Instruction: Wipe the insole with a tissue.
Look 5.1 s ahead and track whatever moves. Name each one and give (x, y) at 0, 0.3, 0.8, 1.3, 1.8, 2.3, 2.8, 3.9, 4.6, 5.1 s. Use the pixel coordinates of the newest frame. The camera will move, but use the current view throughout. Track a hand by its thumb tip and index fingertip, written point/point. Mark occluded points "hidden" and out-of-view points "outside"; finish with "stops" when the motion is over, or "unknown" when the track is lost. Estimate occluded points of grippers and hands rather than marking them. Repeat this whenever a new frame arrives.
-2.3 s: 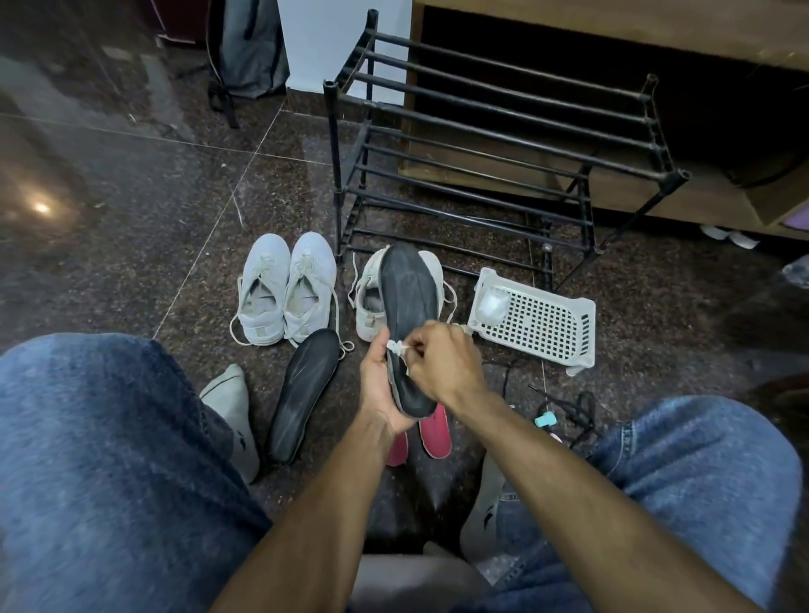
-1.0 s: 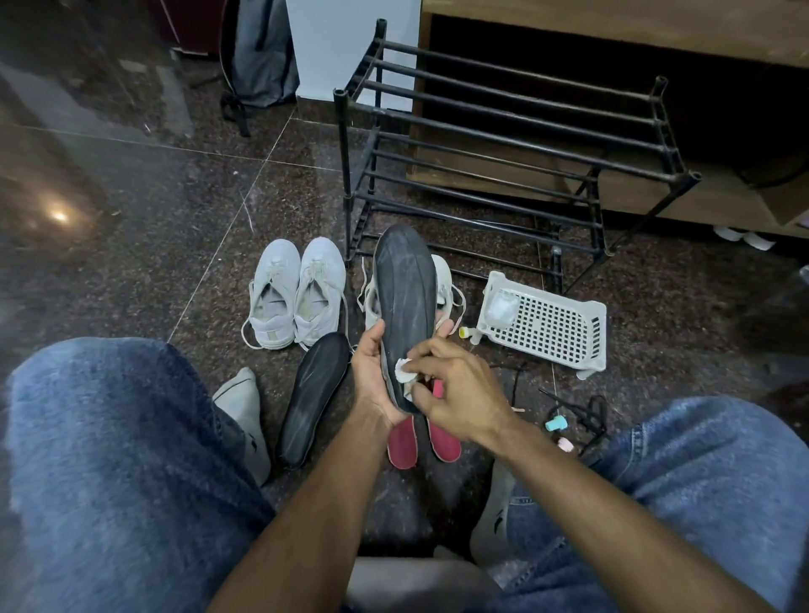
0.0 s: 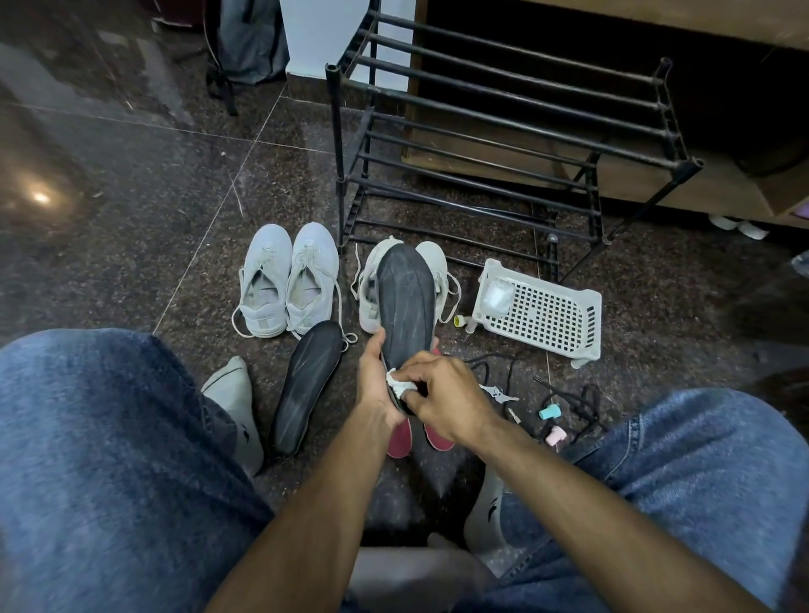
black insole: (407, 326) (416, 322) (410, 316) (418, 319) (416, 316) (422, 313) (410, 305) (418, 326) (432, 340) (441, 341)
white tissue: (399, 384) (408, 370) (415, 363) (405, 375) (406, 381) (412, 385) (417, 371) (416, 357) (437, 325) (457, 316)
left hand: (387, 327)/(424, 337) (415, 347)/(435, 347) (402, 349)/(432, 338) (392, 331)/(421, 322) (389, 323)/(424, 318) (393, 325)/(432, 324) (421, 331)/(442, 330) (410, 339)/(446, 346) (423, 344)/(452, 361) (431, 346)/(458, 366)
right hand: (406, 388)/(390, 373) (414, 375)/(403, 359) (416, 365)/(412, 352) (410, 376)/(405, 365) (412, 382)/(403, 380) (420, 381)/(411, 377) (427, 371)/(417, 369) (428, 358)/(421, 354) (440, 324)/(436, 321) (464, 316)/(460, 314)

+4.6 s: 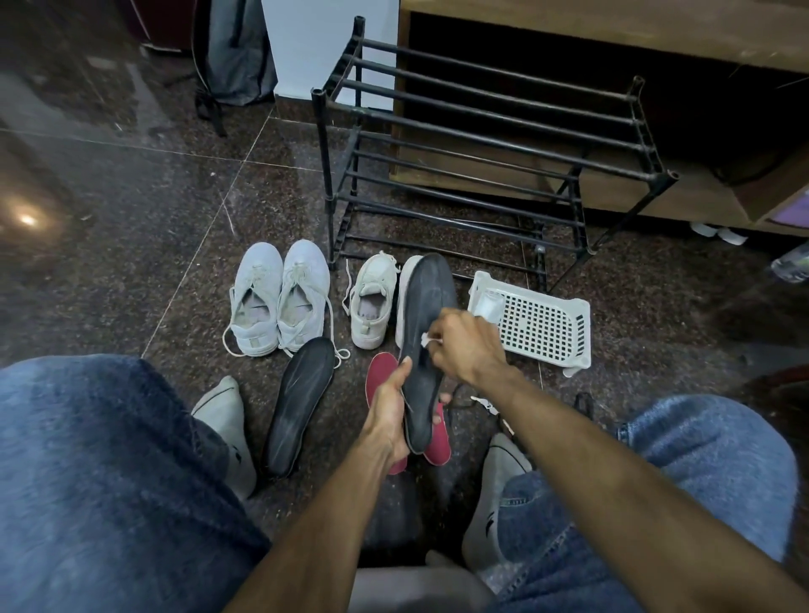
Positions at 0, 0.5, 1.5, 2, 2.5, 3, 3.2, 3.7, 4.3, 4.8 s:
black insole: (423, 354) (432, 355) (425, 361) (425, 400) (421, 395) (420, 389) (422, 391) (422, 391) (409, 416) (414, 424)
white tissue: (427, 339) (447, 330) (425, 376) (423, 338) (419, 354) (406, 385) (421, 345) (435, 341) (394, 370) (400, 352)
left hand: (414, 359)/(444, 375) (422, 361)/(449, 379) (422, 370)/(448, 365) (403, 352)/(461, 382) (400, 346)/(459, 375) (399, 345)/(452, 376) (401, 344)/(456, 374) (408, 348)/(455, 372) (390, 347)/(429, 354) (397, 343)/(445, 355)
right hand: (431, 338)/(427, 335) (454, 329)/(450, 327) (422, 376)/(422, 374) (427, 336)/(424, 329) (426, 353)/(422, 352) (412, 385)/(408, 387) (424, 344)/(423, 344) (439, 338)/(436, 337) (403, 367)/(398, 368) (406, 348)/(398, 346)

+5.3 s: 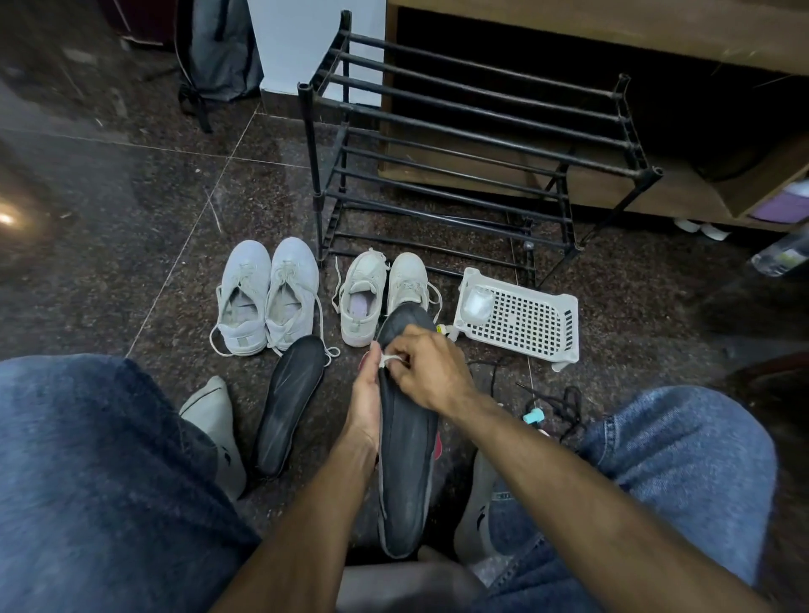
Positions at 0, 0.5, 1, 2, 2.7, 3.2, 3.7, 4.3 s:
black insole: (408, 425) (414, 424) (405, 422) (402, 409) (409, 419) (407, 416) (395, 410) (400, 412)
white tissue: (387, 360) (417, 325) (394, 351) (398, 327) (418, 326) (419, 319) (394, 378) (399, 375)
left hand: (383, 341)/(422, 350) (391, 340)/(451, 371) (390, 337)/(440, 359) (387, 328)/(433, 342) (392, 338)/(441, 359) (387, 337)/(439, 357) (367, 334)/(425, 350) (364, 335)/(415, 350)
right hand: (391, 355)/(385, 350) (422, 324)/(418, 321) (404, 351)/(397, 350) (409, 324)/(399, 322) (428, 326)/(428, 332) (430, 317)/(425, 318) (409, 374)/(402, 370) (405, 367)/(397, 367)

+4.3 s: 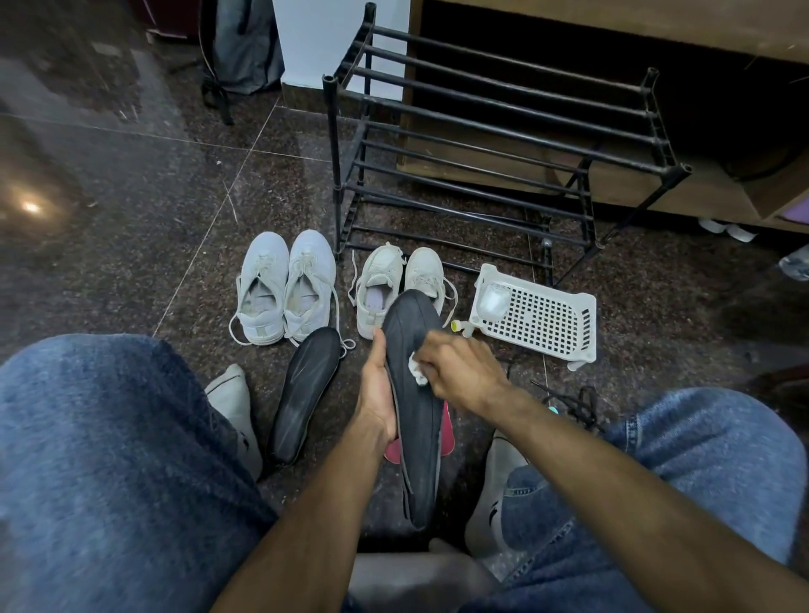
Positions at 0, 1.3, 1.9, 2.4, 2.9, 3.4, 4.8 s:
black insole: (417, 404) (404, 362) (399, 330) (393, 330) (390, 328) (396, 331) (415, 342)
white tissue: (417, 368) (421, 373) (411, 404) (403, 397) (401, 410) (404, 376) (409, 383)
left hand: (383, 327)/(432, 344) (365, 308)/(424, 317) (385, 333)/(425, 331) (382, 329)/(419, 327) (377, 330)/(415, 328) (381, 337)/(422, 335) (399, 343)/(440, 355)
right hand: (423, 360)/(415, 360) (426, 369)/(419, 365) (420, 399)/(408, 397) (413, 396)/(400, 395) (410, 403)/(396, 400) (412, 372)/(405, 369) (419, 376)/(416, 376)

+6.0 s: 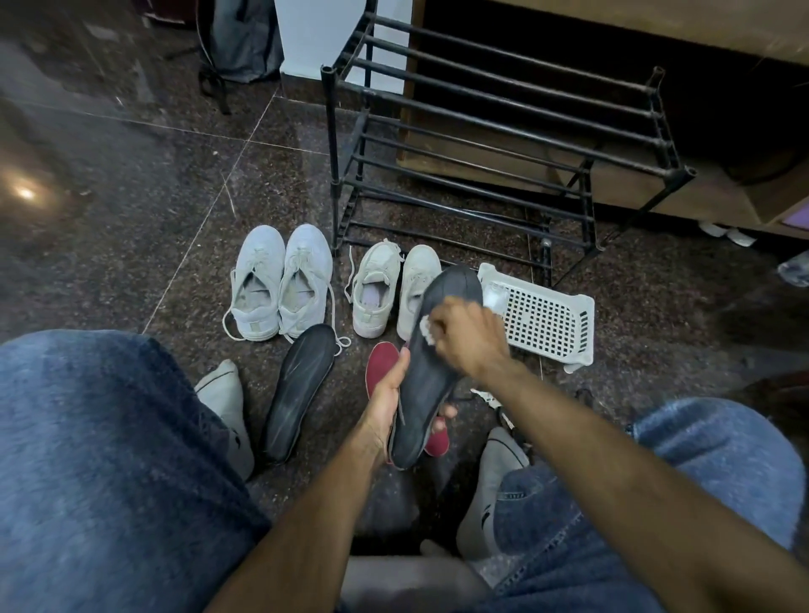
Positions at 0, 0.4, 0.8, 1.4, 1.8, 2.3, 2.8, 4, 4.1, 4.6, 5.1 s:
black insole: (430, 367) (428, 359) (372, 381) (343, 368) (336, 386) stops
black insole: (300, 388) (300, 388) (300, 388) (300, 388) (299, 378) (315, 368) (398, 321) (420, 335) (410, 330) (409, 329) (419, 333)
white tissue: (427, 330) (407, 369) (422, 397) (407, 433) (399, 431) (395, 400) (399, 345) (404, 344) (389, 382) (394, 387) (400, 377)
left hand: (410, 349)/(455, 380) (406, 348)/(438, 367) (363, 390)/(373, 392) (328, 418)/(337, 415) (295, 396)/(272, 396) (308, 377)/(304, 388) (394, 323)/(415, 335) (400, 321)/(436, 324) (389, 320)/(427, 324) (388, 317)/(428, 324) (397, 316)/(422, 326)
right hand: (436, 321)/(433, 328) (417, 360)/(409, 362) (425, 397)/(419, 395) (412, 427)/(406, 434) (401, 428)/(399, 430) (396, 400)/(391, 398) (398, 340)/(396, 338) (419, 345)/(405, 342) (405, 379)/(389, 378) (407, 385)/(389, 382) (413, 375)/(395, 372)

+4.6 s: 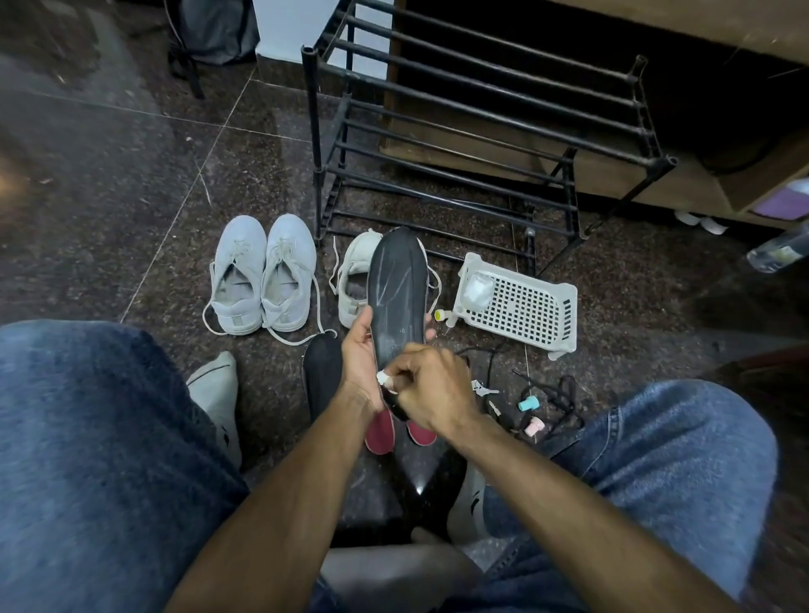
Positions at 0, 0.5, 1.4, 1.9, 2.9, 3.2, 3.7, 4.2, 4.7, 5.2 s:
black insole: (398, 320) (408, 324) (413, 330) (405, 325) (377, 307) (400, 303) (412, 308) (412, 303) (417, 305) (407, 296)
white tissue: (384, 379) (390, 369) (389, 369) (384, 382) (393, 345) (390, 357) (394, 366) (390, 375) (392, 384) (421, 344)
left hand: (377, 309)/(417, 315) (386, 308)/(411, 317) (389, 317)/(419, 323) (384, 311)/(424, 318) (362, 293)/(409, 304) (386, 306)/(425, 318) (394, 323)/(433, 332) (393, 324)/(433, 330) (396, 324)/(425, 326) (393, 317)/(422, 317)
right hand: (398, 376)/(380, 374) (404, 366)/(385, 364) (403, 369)/(388, 370) (398, 381)/(383, 382) (396, 343)/(391, 345) (396, 358)/(388, 355) (411, 363)/(393, 361) (409, 374)/(390, 373) (408, 380)/(389, 382) (427, 339)/(428, 339)

